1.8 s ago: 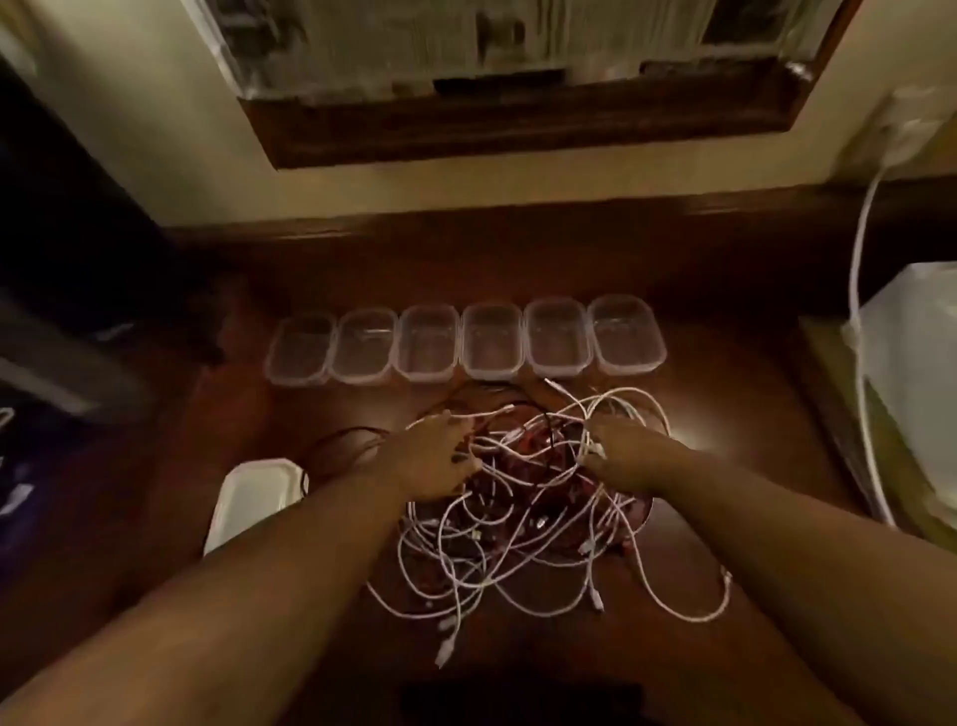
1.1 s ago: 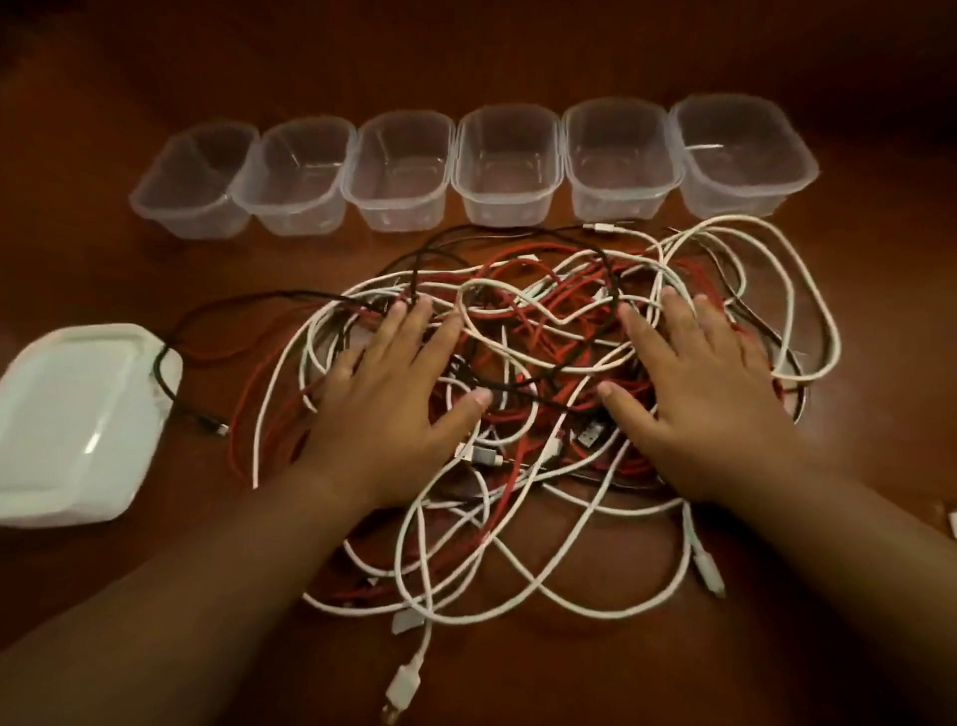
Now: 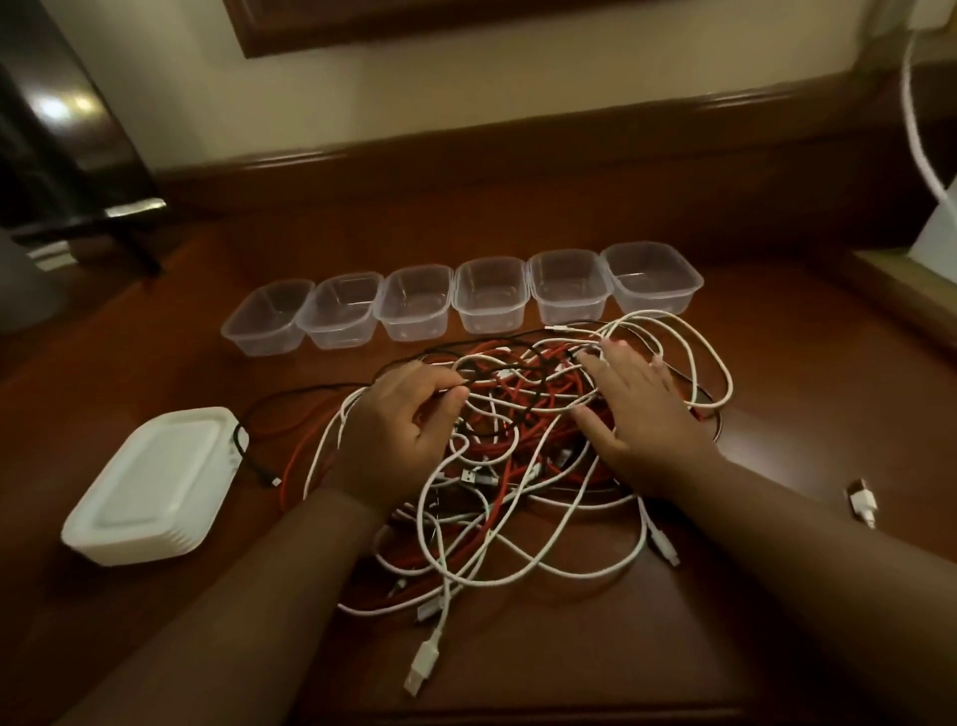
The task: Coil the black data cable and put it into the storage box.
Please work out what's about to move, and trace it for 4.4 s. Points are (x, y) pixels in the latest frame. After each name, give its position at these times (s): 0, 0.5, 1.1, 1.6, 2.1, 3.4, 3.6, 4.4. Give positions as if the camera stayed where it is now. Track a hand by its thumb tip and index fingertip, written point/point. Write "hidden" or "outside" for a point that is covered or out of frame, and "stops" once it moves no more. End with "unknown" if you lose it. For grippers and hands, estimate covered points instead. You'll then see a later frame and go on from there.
black data cable: (486, 392) (514, 295) (549, 298) (525, 273) (492, 233) (597, 283) (565, 283) (664, 153)
left hand: (457, 387)/(460, 386) (469, 295)/(478, 293) (541, 398)/(569, 362) (519, 348)/(541, 356) (394, 210)/(418, 240) (521, 377)/(535, 365) (537, 317)/(539, 306) (490, 379)/(485, 399)
right hand: (572, 406)/(577, 346) (545, 332)/(550, 371) (667, 160)/(592, 191) (503, 380)/(517, 322) (596, 282)/(612, 260) (582, 291)/(585, 301) (553, 316)/(523, 327) (678, 150)/(706, 196)

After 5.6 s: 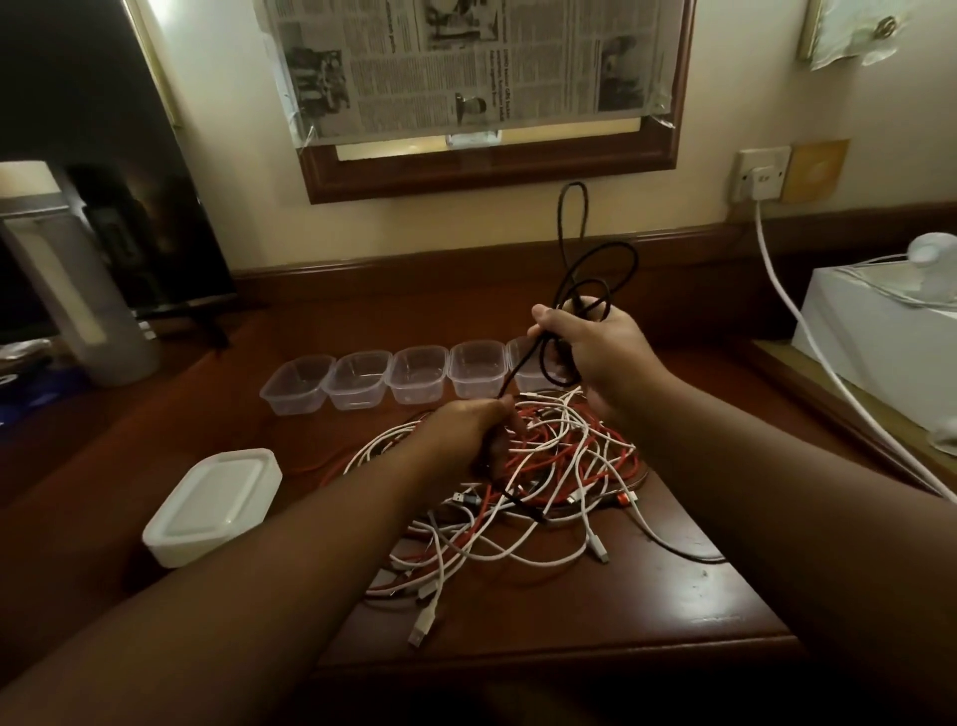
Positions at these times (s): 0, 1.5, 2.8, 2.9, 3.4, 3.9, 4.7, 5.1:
black data cable: (576, 296) (488, 470) (514, 410) (515, 381) (517, 414) (528, 350) (533, 355) (533, 408)
left hand: (509, 403)/(524, 434) (473, 361)/(494, 415) (475, 379)/(482, 391) (476, 375)/(482, 396) (489, 390)/(498, 406) (505, 397)/(522, 403) (507, 396)/(508, 390) (529, 399)/(538, 360)
right hand: (536, 312)/(537, 322) (461, 344)/(478, 394) (500, 381)/(530, 454) (534, 320)/(533, 409) (494, 375)/(512, 424) (485, 362)/(514, 403) (486, 339)/(506, 410) (488, 336)/(522, 430)

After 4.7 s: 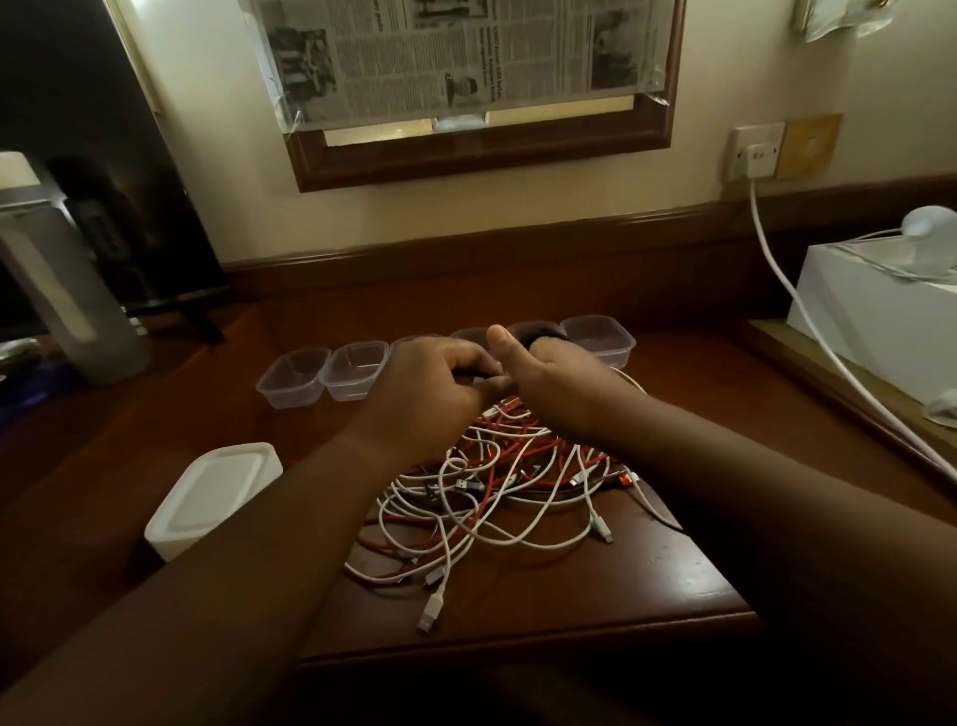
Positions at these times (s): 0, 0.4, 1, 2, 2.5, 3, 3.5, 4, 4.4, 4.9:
black data cable: (535, 338) (537, 391) (533, 374) (539, 395) (531, 407) (549, 377) (545, 383) stops
left hand: (509, 380)/(510, 374) (534, 382)/(541, 342) (546, 357)/(530, 371) (536, 355)/(550, 368) (532, 365)/(543, 379) (519, 375)/(534, 368) (533, 377)/(545, 369) (535, 394)/(537, 365) (531, 392)/(528, 366) (533, 391)/(523, 379)
right hand: (488, 323)/(509, 394) (491, 319)/(528, 413) (538, 311)/(510, 363) (543, 365)/(518, 375) (529, 372)/(523, 390) (561, 350)/(550, 373) (552, 364)/(549, 377) stops

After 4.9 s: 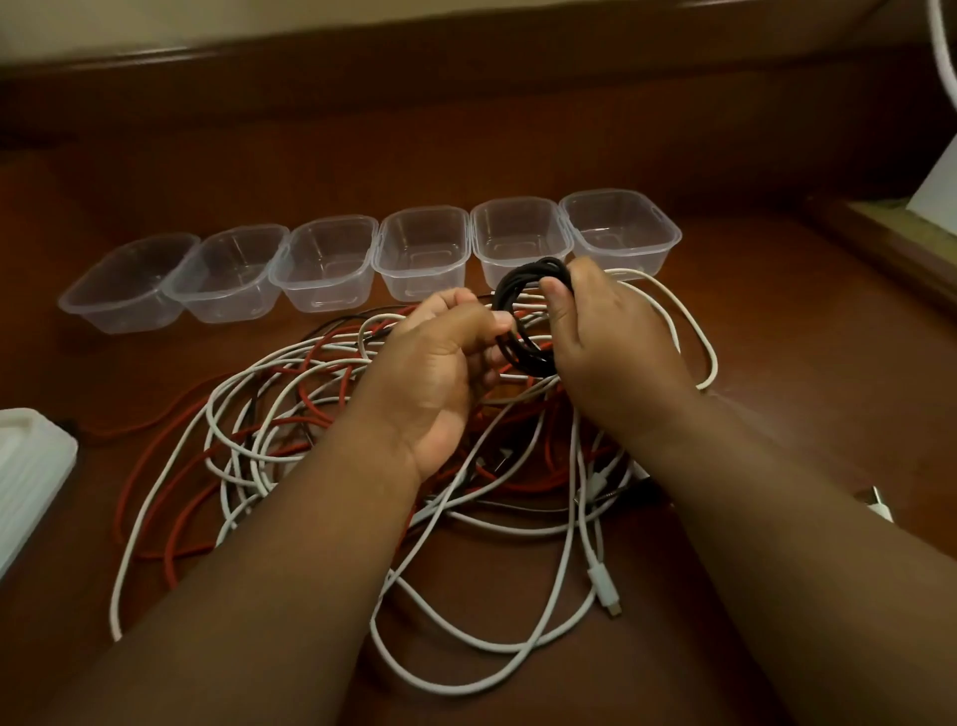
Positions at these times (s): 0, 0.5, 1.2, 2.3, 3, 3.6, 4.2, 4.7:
black data cable: (532, 314) (528, 309) (541, 310) (533, 297) (543, 300) (550, 269) (524, 289) (528, 297)
left hand: (507, 324)/(488, 301) (512, 322)/(511, 320) (471, 295)/(502, 278) (518, 313)/(538, 297) (512, 330)/(516, 260) (497, 303)/(501, 288) (501, 312)/(484, 284) (497, 297)/(490, 256)
right hand: (545, 276)/(546, 294) (539, 281)/(543, 295) (566, 262)/(545, 299) (550, 270)/(526, 286) (556, 272)/(549, 283) (582, 258)/(557, 286) (551, 275)/(519, 289) (521, 279)/(508, 298)

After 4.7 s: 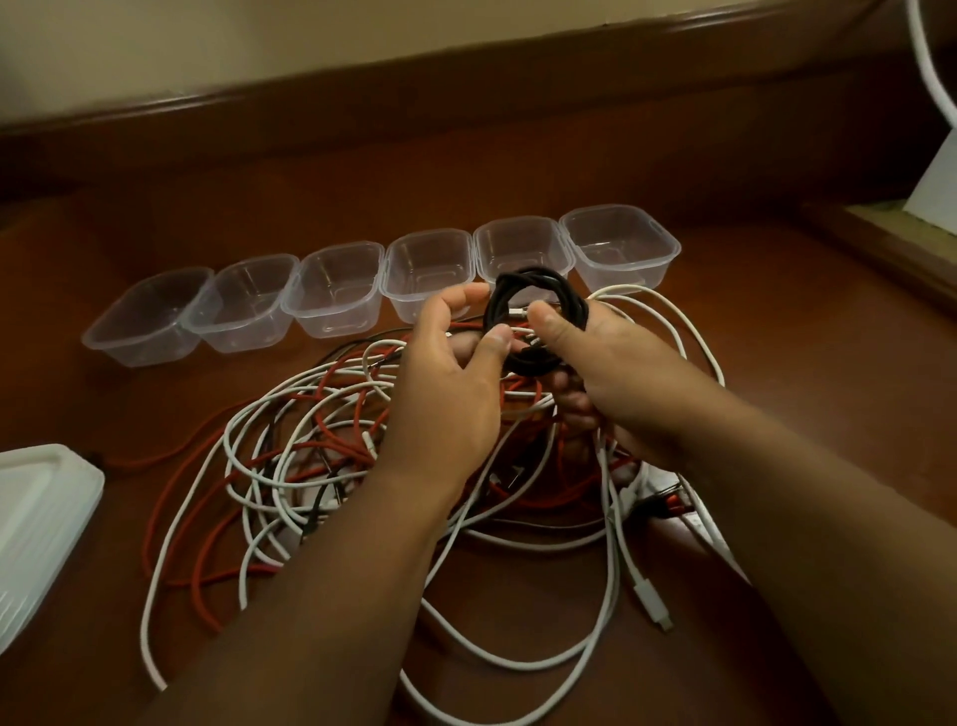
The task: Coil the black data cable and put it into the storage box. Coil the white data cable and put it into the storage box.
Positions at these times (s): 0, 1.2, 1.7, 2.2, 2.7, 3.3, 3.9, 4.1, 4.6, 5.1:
black data cable: (534, 319) (482, 424) (408, 351) (426, 249) (430, 272) stops
white data cable: hidden hidden hidden (435, 406) (435, 406) (430, 347) (466, 165) (470, 144) (727, 48) outside
left hand: (503, 319)/(495, 281) (425, 345)/(453, 326) (354, 318)/(378, 291) (411, 286)/(397, 268) (418, 283)/(394, 285) (425, 339)/(393, 347) (378, 49)/(397, 14) (343, 39)/outside (634, 329)/(616, 298) (681, 316)/(657, 247)
right hand: (526, 302)/(514, 319) (529, 339)/(492, 340) (439, 321)/(428, 315) (433, 233)/(441, 220) (433, 224)/(442, 219) (423, 357)/(432, 348) (408, 312)/(439, 266) (480, 233)/(463, 271) (670, 25)/(593, 151) outside/(803, 53)

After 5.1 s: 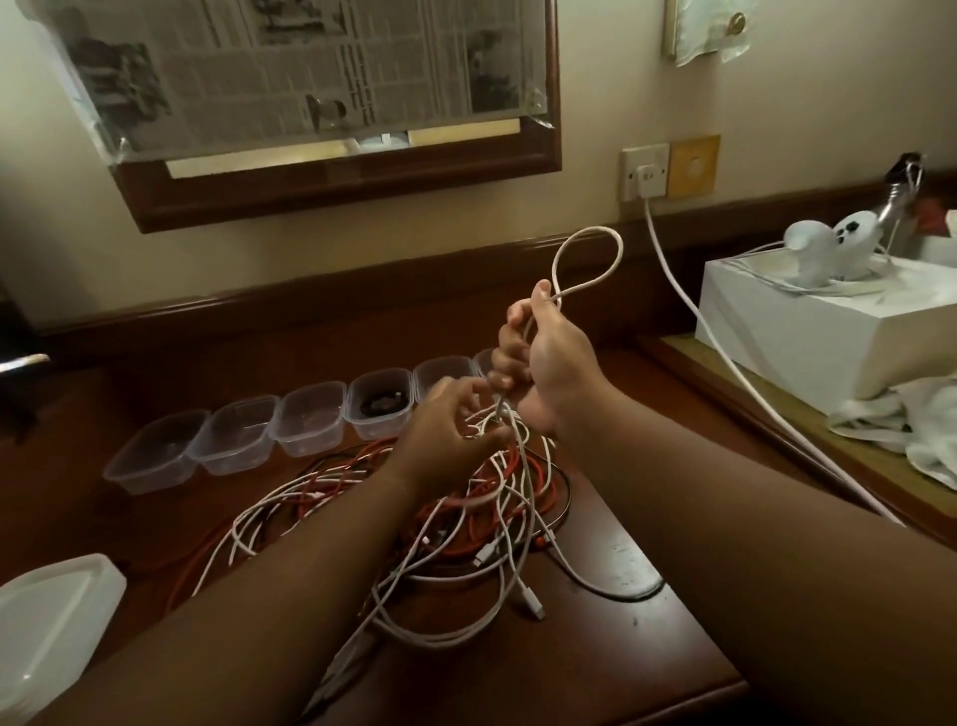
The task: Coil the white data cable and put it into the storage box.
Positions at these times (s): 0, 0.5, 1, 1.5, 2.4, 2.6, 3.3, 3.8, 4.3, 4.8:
white data cable: (568, 292) (515, 247) (444, 311) (446, 271) (399, 333) (383, 327) (483, 239) (363, 346) (222, 486) (406, 645)
left hand: (513, 425)/(496, 390) (488, 375)/(488, 383) (424, 290)/(429, 264) (405, 357)/(446, 377) (350, 304)/(353, 307) (357, 280)/(370, 283) (327, 425)/(344, 448) (305, 355)/(320, 353) (275, 413)/(269, 432) (304, 402)/(322, 440)
right hand: (539, 282)/(515, 325) (500, 264)/(510, 303) (409, 427)/(425, 369) (423, 310)/(414, 345) (373, 409)/(405, 392) (325, 437)/(332, 408) (424, 266)/(414, 302) (350, 440)/(376, 416) (337, 598)/(342, 570) (245, 490)/(310, 592)

